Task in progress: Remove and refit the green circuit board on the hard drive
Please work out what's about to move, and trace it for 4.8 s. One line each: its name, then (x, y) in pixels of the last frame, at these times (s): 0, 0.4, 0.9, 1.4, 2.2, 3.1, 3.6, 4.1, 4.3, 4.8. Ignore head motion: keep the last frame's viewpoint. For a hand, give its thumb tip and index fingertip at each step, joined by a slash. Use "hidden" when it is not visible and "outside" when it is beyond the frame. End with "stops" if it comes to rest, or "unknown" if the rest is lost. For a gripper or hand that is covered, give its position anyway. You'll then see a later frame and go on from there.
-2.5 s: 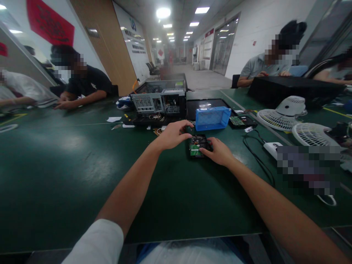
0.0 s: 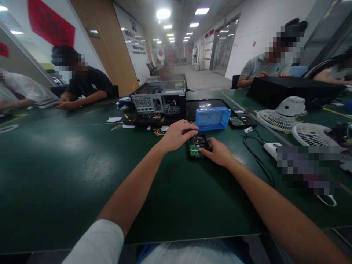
left hand: (196, 132)/(200, 130) (195, 131)/(195, 128) (192, 131)/(194, 126) (196, 131)/(194, 129) (195, 130)/(193, 129) (197, 129)/(193, 130) (196, 130)/(191, 128) (193, 128)/(196, 129) (197, 131)/(196, 130) (197, 132)/(193, 129)
right hand: (200, 149)/(207, 141) (201, 148)/(207, 141) (202, 148)/(206, 141) (209, 145)/(211, 147) (208, 149)/(210, 150) stops

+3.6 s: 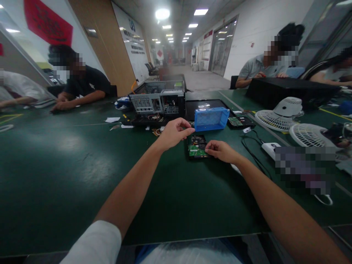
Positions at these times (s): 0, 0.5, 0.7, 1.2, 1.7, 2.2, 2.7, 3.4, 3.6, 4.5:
left hand: (195, 130)/(190, 128) (192, 128)/(195, 129) (196, 130)/(195, 130) (196, 132)/(192, 129) (196, 132)/(197, 132) (194, 132)/(194, 132) (196, 137)/(197, 133) (196, 137)/(199, 134) (196, 136)/(201, 133) (194, 131)/(198, 132)

